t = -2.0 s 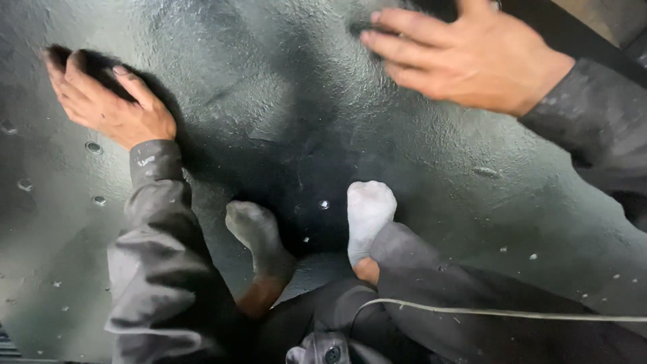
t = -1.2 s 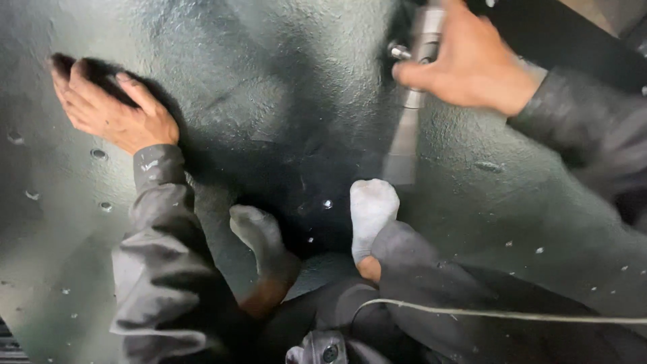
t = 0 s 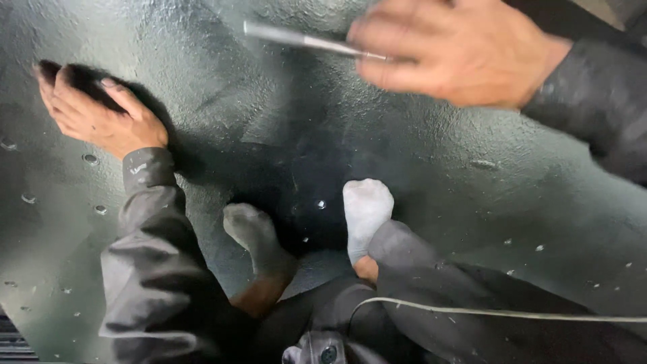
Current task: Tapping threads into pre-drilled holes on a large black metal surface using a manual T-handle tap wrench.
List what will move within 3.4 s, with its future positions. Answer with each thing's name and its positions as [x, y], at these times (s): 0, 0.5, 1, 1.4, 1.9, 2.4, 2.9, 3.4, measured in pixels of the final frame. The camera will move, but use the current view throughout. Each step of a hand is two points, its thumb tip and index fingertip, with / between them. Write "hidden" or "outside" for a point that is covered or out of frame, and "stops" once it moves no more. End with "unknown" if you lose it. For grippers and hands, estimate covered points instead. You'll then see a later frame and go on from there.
metal T-handle tap wrench: [417, 63] [414, 66] [410, 60] [410, 65] [412, 76] [470, 100] [549, 143] [553, 126]
left hand: [106, 79]/[63, 65] [106, 82]/[63, 67] [108, 83]/[64, 68] [110, 83]/[67, 66] [110, 83]/[67, 68] [108, 82]/[65, 67] [287, 88]/[287, 45] outside
right hand: [410, 72]/[383, 60] [407, 71]/[378, 57] [415, 71]/[408, 62] [403, 92]/[405, 45] [399, 95]/[376, 66] [476, 99]/[441, 84] [507, 157]/[521, 150] [514, 135]/[534, 124]

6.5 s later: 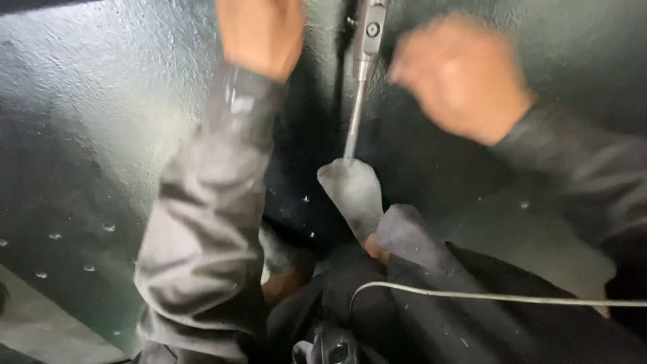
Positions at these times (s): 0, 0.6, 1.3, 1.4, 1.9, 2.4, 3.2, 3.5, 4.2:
metal T-handle tap wrench: [372, 30] [381, 21] [388, 21] [372, 24] [375, 22] [390, 22] [382, 25] [359, 28] [400, 20]
left hand: outside/[281, 1] [149, 78]/[102, 65] [147, 84]/[103, 68] [147, 81]/[102, 69] [145, 84]/[100, 68] [145, 86]/[102, 73] [148, 94]/[99, 74] [147, 91]/[98, 72] [139, 88]/[102, 74]
right hand: [394, 72]/[394, 59] [385, 155]/[346, 163] [419, 157]/[408, 138] [351, 190]/[310, 145] [391, 155]/[377, 128] [394, 124]/[393, 108] [431, 69]/[435, 58] [309, 131]/[319, 113] [339, 168]/[341, 172]

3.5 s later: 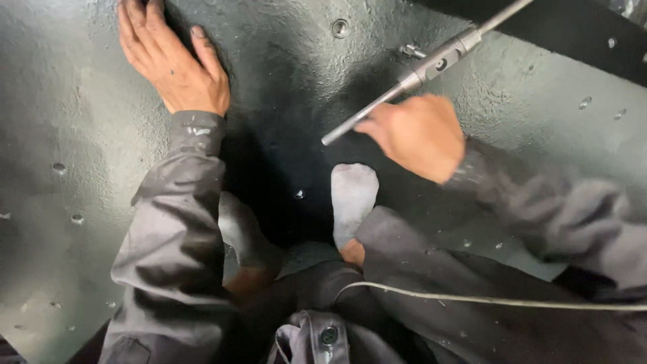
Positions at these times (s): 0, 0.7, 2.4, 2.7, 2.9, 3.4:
metal T-handle tap wrench: [440, 63] [438, 66] [419, 68] [428, 70] [434, 62] [431, 64]
right hand: [360, 133]/[372, 120] [344, 175]/[345, 179] [478, 99]/[467, 102] [422, 127]/[411, 136] [481, 64]/[476, 65] [487, 3]/[492, 6]

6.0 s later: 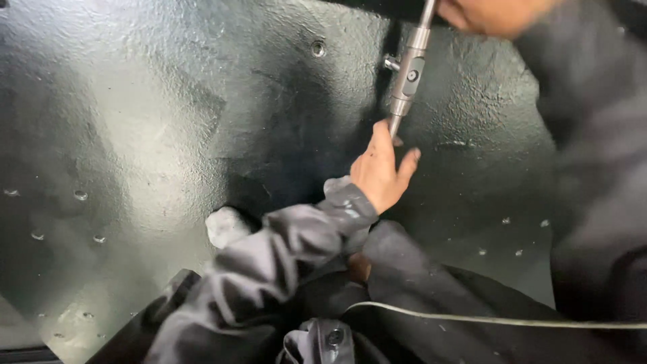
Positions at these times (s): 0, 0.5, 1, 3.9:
metal T-handle tap wrench: [411, 75] [412, 73] [409, 102] [419, 79]
left hand: [413, 150]/[388, 124] [320, 76]/[325, 57] [392, 33]/[381, 0] [416, 1]/outside
right hand: [447, 17]/[452, 3] [462, 30]/[481, 45] [391, 136]/[401, 116] [409, 181]/[411, 177]

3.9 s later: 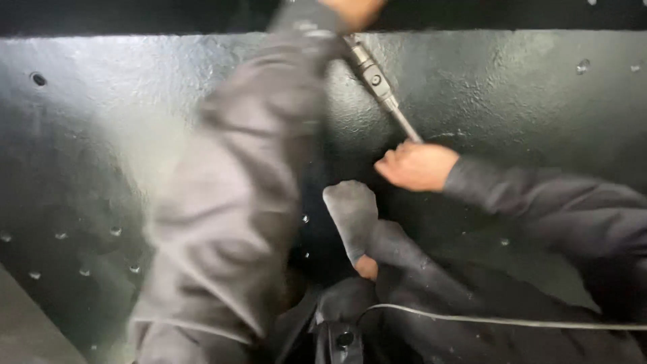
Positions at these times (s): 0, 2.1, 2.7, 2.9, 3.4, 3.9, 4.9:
left hand: [354, 13]/[350, 8] [373, 220]/[381, 205] [389, 180]/[371, 148] [403, 221]/[412, 205] [173, 79]/[180, 75] [151, 76]/[141, 63] [195, 108]/[196, 100]
right hand: [389, 175]/[390, 170] [331, 161]/[350, 143] [389, 53]/[415, 3] [336, 108]/[326, 80] [431, 90]/[446, 77] [367, 109]/[335, 93] [376, 99]/[350, 68]

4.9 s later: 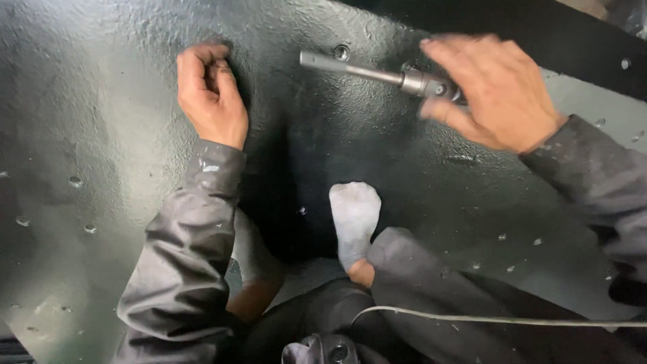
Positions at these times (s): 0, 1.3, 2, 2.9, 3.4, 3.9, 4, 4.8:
metal T-handle tap wrench: [438, 88] [436, 71] [419, 80] [438, 82] [435, 61] [446, 57] [420, 49] [371, 123]
left hand: [218, 62]/[222, 53] [87, 193]/[98, 189] [277, 279]/[280, 280] unknown
right hand: [433, 109]/[419, 69] [433, 105]/[433, 63] [439, 110]/[410, 101] [416, 102]/[396, 87] [423, 81]/[438, 37] [463, 72]/[451, 70] [471, 62]/[459, 54] [374, 139]/[383, 121]

